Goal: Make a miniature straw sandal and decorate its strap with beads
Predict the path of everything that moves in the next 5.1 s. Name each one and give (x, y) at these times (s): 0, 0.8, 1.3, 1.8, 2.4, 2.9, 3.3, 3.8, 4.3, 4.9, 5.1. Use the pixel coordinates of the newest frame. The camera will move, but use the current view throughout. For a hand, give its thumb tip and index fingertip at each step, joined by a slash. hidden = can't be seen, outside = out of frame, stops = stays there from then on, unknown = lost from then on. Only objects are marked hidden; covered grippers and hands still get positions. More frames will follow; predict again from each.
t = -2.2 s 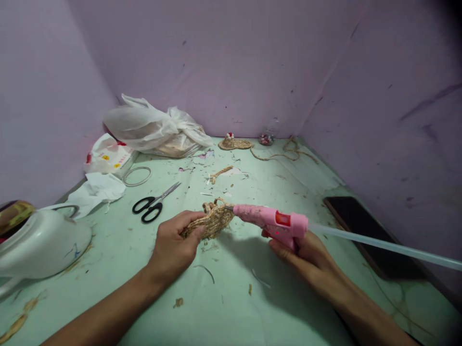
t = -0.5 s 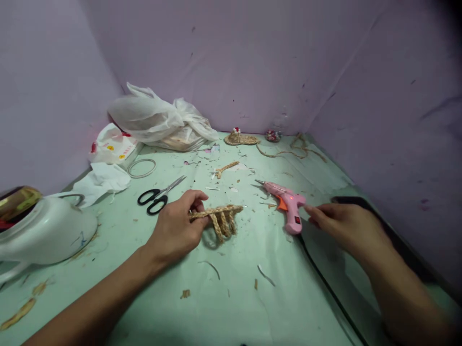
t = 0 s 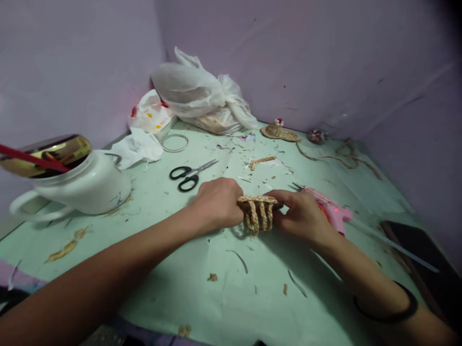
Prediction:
left hand: (235, 208)/(235, 213) (243, 213)/(242, 205) (245, 226)/(240, 224) (244, 225)/(242, 227) (243, 226)/(240, 222) (241, 221)/(242, 222) stops
right hand: (272, 212)/(257, 209) (275, 228)/(272, 216) (262, 230)/(258, 223) (258, 229)/(255, 226) (258, 230)/(256, 222) (257, 227)/(258, 226) (257, 226)/(260, 226) (258, 224)/(260, 226) (262, 225)/(259, 226) stops

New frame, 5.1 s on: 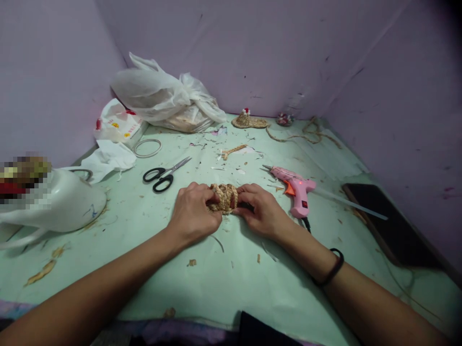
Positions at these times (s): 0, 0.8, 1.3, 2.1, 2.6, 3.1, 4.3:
miniature woven straw sandal: (223, 199) (223, 200) (228, 197) (223, 193) (223, 194) (212, 203) (224, 204)
left hand: (216, 209)/(217, 209) (214, 189)/(225, 186) (222, 190)/(231, 189) (222, 210)/(223, 213) (222, 209)/(226, 216) (208, 188)/(211, 189) (218, 198)/(214, 192)
right hand: (236, 209)/(232, 210) (233, 195)/(231, 196) (226, 196)/(229, 198) (221, 199)/(226, 203) (222, 203)/(222, 204) (222, 203)/(224, 205) (231, 187)/(226, 194)

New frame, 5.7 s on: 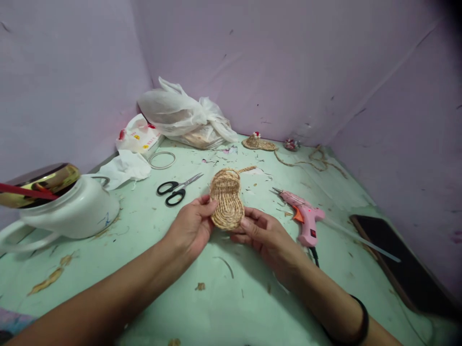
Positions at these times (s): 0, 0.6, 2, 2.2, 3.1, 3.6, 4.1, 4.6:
miniature woven straw sandal: (227, 200) (235, 222) (253, 205) (246, 220) (242, 217) (241, 216) (241, 216) (245, 215)
left hand: (219, 203)/(218, 192) (215, 219)/(227, 200) (225, 207)/(225, 191) (221, 212)/(224, 201) (230, 229)/(224, 230) (232, 228)/(229, 228) stops
right hand: (239, 220)/(234, 210) (247, 223)/(242, 219) (248, 222)/(247, 214) (246, 226)/(244, 211) (251, 234)/(249, 232) (249, 232)/(246, 231) (250, 232)/(247, 229) (256, 229)/(249, 225)

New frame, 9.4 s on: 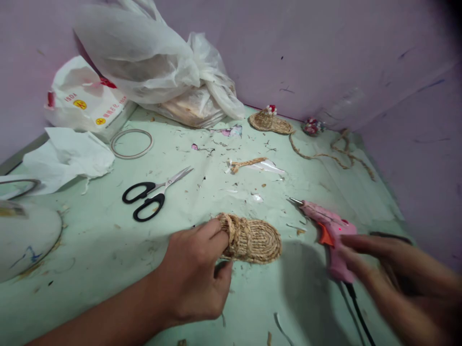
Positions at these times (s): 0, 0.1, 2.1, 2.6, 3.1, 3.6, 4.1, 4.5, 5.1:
left hand: (224, 262)/(227, 259) (226, 260)/(227, 257) (227, 257)/(238, 253) (221, 258)/(232, 252) (220, 258)/(234, 252) (220, 255)/(218, 258) (218, 269)/(222, 264) (212, 265)/(217, 267) (215, 259)/(211, 264)

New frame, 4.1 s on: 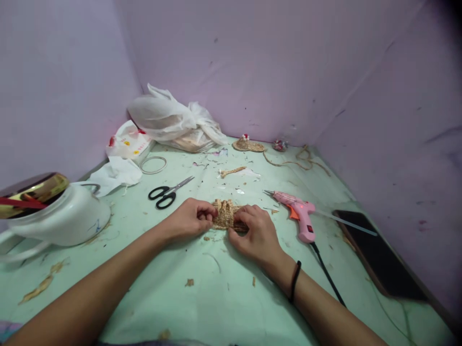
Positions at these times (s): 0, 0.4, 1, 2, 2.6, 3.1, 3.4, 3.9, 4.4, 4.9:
miniature woven straw sandal: (228, 215) (228, 215) (228, 215) (230, 223) (227, 225) (231, 230) (223, 255) (233, 245) (221, 245) (220, 243)
left hand: (213, 226)/(215, 225) (209, 226)/(212, 227) (212, 228)/(208, 228) (207, 215)/(213, 206) (205, 210)/(211, 207) (205, 225)/(203, 238) (206, 222)/(204, 228) (222, 265)/(223, 251) (216, 263)/(218, 247) (214, 261)/(219, 253)
right hand: (234, 229)/(233, 228) (234, 229)/(233, 229) (233, 229)/(232, 228) (245, 223)/(243, 208) (238, 247)/(237, 225) (247, 236)/(242, 231) (263, 237)/(264, 246) (248, 262)/(235, 226) (230, 266)/(217, 259) (224, 259)/(215, 258)

